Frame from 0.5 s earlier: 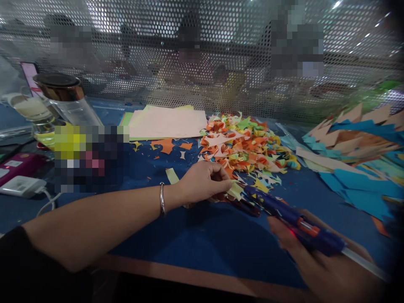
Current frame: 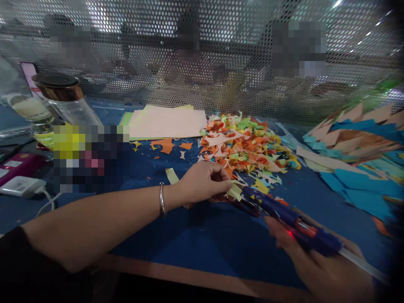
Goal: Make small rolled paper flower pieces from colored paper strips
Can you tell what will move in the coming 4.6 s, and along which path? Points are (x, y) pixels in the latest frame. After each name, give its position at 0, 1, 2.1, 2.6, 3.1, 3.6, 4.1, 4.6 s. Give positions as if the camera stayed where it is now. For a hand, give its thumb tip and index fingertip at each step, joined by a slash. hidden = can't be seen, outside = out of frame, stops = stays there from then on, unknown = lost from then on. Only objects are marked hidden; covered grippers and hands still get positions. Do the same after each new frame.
dark blue hot glue gun: (297, 225) (295, 227) (299, 225) (312, 222) (328, 219) stops
small pale yellow paper piece: (235, 192) (234, 193) (235, 194) (237, 187) (238, 186) (245, 193) (247, 197) (245, 189)
left hand: (238, 187)/(228, 188) (237, 187)/(227, 188) (237, 191)/(228, 191) (236, 185)/(228, 186) (237, 184)/(228, 183) (242, 182)/(237, 190) (263, 204)/(240, 202) (257, 191)/(237, 194)

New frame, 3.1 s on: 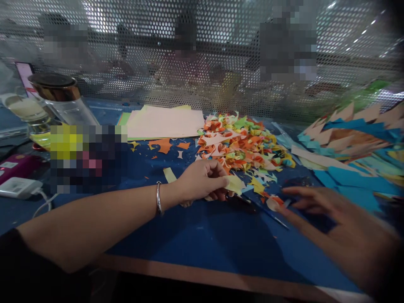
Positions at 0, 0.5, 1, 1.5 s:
small pale yellow paper piece: (235, 184) (241, 191) (243, 195) (241, 188)
left hand: (234, 183)/(225, 182) (239, 180)/(234, 189) (258, 202)/(237, 200) (252, 189)/(234, 192)
right hand: (270, 207)/(273, 194) (245, 194)/(242, 198) (244, 196)/(241, 201) (245, 193)/(246, 205)

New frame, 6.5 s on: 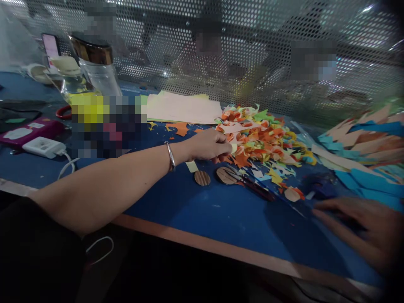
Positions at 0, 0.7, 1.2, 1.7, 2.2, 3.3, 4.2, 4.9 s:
small pale yellow paper piece: (234, 147) (207, 150) (207, 154) (207, 154) (207, 154) (207, 154) (207, 154) hidden
long pale yellow paper strip: (191, 166) (191, 166) (191, 166) (191, 166) hidden (194, 160) (223, 138) (258, 153)
dark-handled thread snips: (252, 185) (252, 185) (252, 185) (252, 185) (252, 185) (258, 176) (264, 163) (274, 155)
left hand: (234, 153)/(225, 158) (213, 147)/(205, 150) (206, 149)/(203, 150) (212, 151)/(216, 152) (229, 169)/(234, 169) (184, 160)/(186, 151) (211, 141)/(211, 137) (264, 163)/(254, 157)

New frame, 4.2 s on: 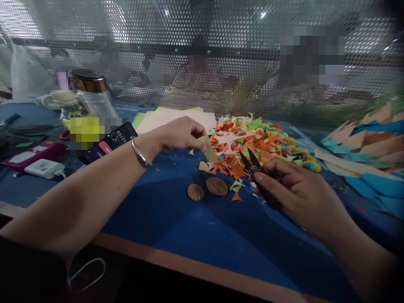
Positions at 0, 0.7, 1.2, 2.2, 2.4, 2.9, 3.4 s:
long pale yellow paper strip: (210, 152) (243, 166) (235, 154) stops
dark-handled thread snips: (259, 174) (266, 167) (264, 165) (258, 169) stops
left hand: (203, 154)/(204, 149) (257, 174)/(247, 169) (242, 163)/(247, 161) (243, 166)/(247, 163) (244, 166)/(248, 162) (247, 164)/(248, 164) (250, 167)/(247, 164)
right hand: (253, 172)/(263, 184) (248, 171)/(249, 177) (260, 165)/(255, 174) (252, 172)/(268, 193) stops

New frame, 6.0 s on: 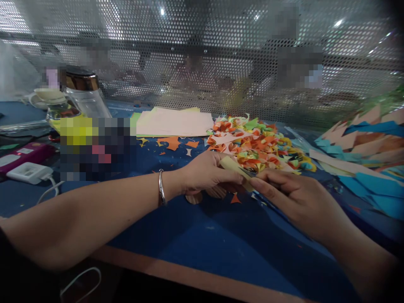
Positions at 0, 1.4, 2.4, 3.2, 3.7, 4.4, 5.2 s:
long pale yellow paper strip: (235, 168) (244, 178) (247, 184) (248, 190) (242, 195) (183, 175) (183, 175)
dark-handled thread snips: hidden (249, 175) (250, 177) (249, 178) (251, 182) (242, 189) (244, 201)
thin pale yellow paper sliver: hidden hidden hidden hidden hidden (246, 167) (238, 157)
left hand: (257, 189)/(249, 183) (260, 189)/(245, 178) (265, 188)/(246, 185) (263, 192)/(243, 191) (246, 191)/(237, 192) (260, 182)/(241, 177) (248, 160)/(238, 161)

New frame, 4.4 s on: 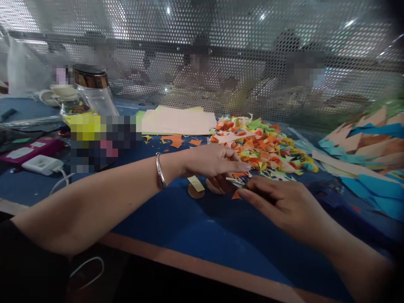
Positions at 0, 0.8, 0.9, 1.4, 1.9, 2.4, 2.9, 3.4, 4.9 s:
dark-handled thread snips: (243, 185) (244, 196) (251, 207) stops
thin pale yellow paper sliver: (247, 164) (241, 154) (242, 155) (251, 163) (247, 168) (248, 170) (251, 171) stops
left hand: (261, 178)/(242, 174) (250, 157)/(240, 158) (252, 158)/(242, 159) (258, 170)/(248, 168) (253, 173)/(248, 176) (256, 179)/(250, 183) (263, 182)/(253, 185) (262, 186)/(248, 192) (260, 183)/(243, 192)
right hand: (239, 190)/(245, 202) (234, 198)/(241, 198) (241, 191)/(240, 187) (248, 186)/(234, 182) (255, 173)/(252, 173) (253, 172)/(252, 173) (254, 170)/(261, 170) (255, 169)/(262, 165) (253, 170)/(254, 172)

